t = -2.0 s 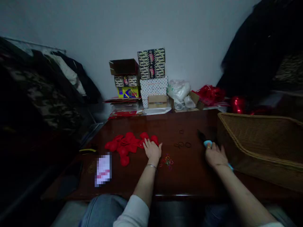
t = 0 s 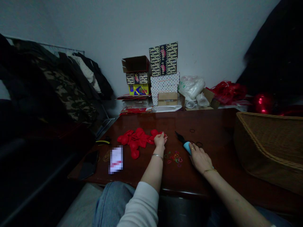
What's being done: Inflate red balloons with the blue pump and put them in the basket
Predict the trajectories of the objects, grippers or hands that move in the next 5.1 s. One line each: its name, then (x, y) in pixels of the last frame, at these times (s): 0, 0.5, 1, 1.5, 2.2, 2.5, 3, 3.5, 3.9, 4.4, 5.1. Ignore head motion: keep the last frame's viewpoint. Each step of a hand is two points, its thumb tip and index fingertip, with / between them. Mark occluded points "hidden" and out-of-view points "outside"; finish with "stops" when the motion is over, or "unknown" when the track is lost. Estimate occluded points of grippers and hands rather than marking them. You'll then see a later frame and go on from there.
blue hand pump: (188, 147) (188, 147) (184, 146) (183, 147) (182, 149) (182, 149) (180, 149) (179, 148) (178, 148) (175, 148) (178, 153)
red balloon: (158, 135) (158, 135) (154, 133) (154, 133) (156, 134) (158, 135) (161, 133) (161, 133) (159, 132) (158, 132) (151, 127)
left hand: (163, 132)/(163, 135) (162, 134)/(162, 133) (159, 132)/(161, 131) (159, 131)/(161, 130) (164, 131)/(165, 131) (165, 132)/(166, 131) (166, 133)/(166, 130) (165, 131)/(169, 131) (163, 129)/(168, 131) (162, 128)/(166, 132) (156, 126)/(160, 128)

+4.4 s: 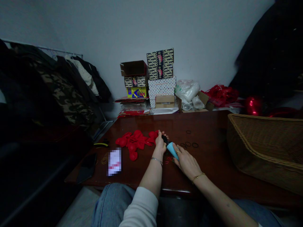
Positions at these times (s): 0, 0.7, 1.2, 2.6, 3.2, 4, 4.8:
blue hand pump: (172, 149) (175, 153) (175, 151) (179, 155) (175, 151) (176, 153) (175, 151)
red balloon: (155, 134) (149, 129) (150, 124) (150, 132) (155, 131) (147, 127) (154, 129)
left hand: (159, 130)/(164, 133) (154, 128)/(158, 130) (156, 127)/(160, 132) (156, 128)/(159, 132) (163, 131)/(165, 136) (153, 126)/(156, 130) (161, 130)/(164, 136)
right hand: (176, 158)/(174, 144) (182, 164)/(177, 149) (181, 162)/(176, 148) (186, 164)/(183, 151) (181, 161)/(178, 148) (183, 163)/(179, 150) (181, 160)/(178, 147)

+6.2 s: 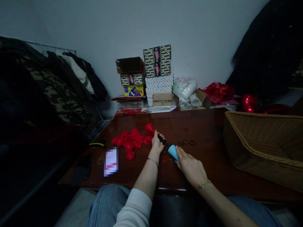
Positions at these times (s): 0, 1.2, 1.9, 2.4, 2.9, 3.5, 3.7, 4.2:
red balloon: (149, 128) (144, 124) (152, 128) (143, 126) (148, 127) (152, 129) (148, 126) (144, 126)
left hand: (156, 129)/(159, 134) (149, 125)/(152, 129) (160, 130)/(162, 134) (148, 126)/(152, 130) (154, 127)/(157, 131) (160, 130)/(162, 135) (155, 127)/(158, 131) (150, 126)/(154, 130)

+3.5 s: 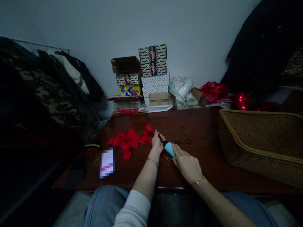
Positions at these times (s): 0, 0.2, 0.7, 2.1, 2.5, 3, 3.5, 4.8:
red balloon: (149, 129) (144, 126) (140, 126) (140, 123) (145, 125) (147, 128) (137, 124) (144, 125)
left hand: (156, 129)/(158, 134) (151, 127)/(154, 130) (147, 125)/(150, 129) (147, 123)/(149, 127) (153, 126)/(155, 131) (156, 129)/(158, 133) (145, 124)/(147, 128) (152, 126)/(153, 130)

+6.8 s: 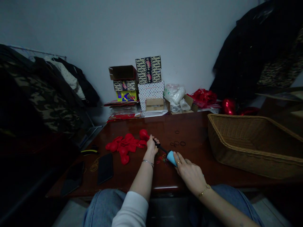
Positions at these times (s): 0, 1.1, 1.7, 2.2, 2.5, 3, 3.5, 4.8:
blue hand pump: (172, 157) (171, 158) (169, 153) (169, 156) (174, 161) (173, 158) (167, 154) (167, 153)
red balloon: (143, 134) (141, 133) (150, 133) (147, 134) (144, 134) (147, 133) stops
left hand: (151, 134)/(153, 138) (149, 133)/(151, 136) (158, 135)/(159, 139) (155, 136)/(156, 140) (152, 135)/(153, 138) (156, 135)/(157, 139) (157, 136)/(158, 140) (152, 133)/(157, 138)
right hand: (180, 166)/(174, 153) (179, 168)/(174, 154) (175, 161)/(172, 149) (176, 165)/(172, 152) (182, 170)/(177, 157) (180, 167)/(176, 154) (173, 162)/(171, 149) (172, 161)/(170, 149)

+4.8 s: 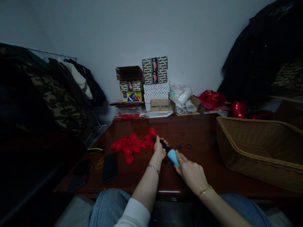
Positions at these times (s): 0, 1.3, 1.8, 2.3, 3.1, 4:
blue hand pump: (172, 156) (174, 157) (177, 163) (178, 162) (174, 163) (171, 157)
left hand: (157, 134)/(163, 139) (161, 138)/(164, 143) (156, 137)/(158, 141) (156, 136)/(158, 139) (154, 137)/(156, 141) (160, 139)/(162, 143)
right hand: (178, 164)/(176, 151) (180, 165)/(178, 152) (185, 173)/(181, 159) (185, 171)/(182, 158) (181, 173)/(178, 159) (175, 165)/(175, 153)

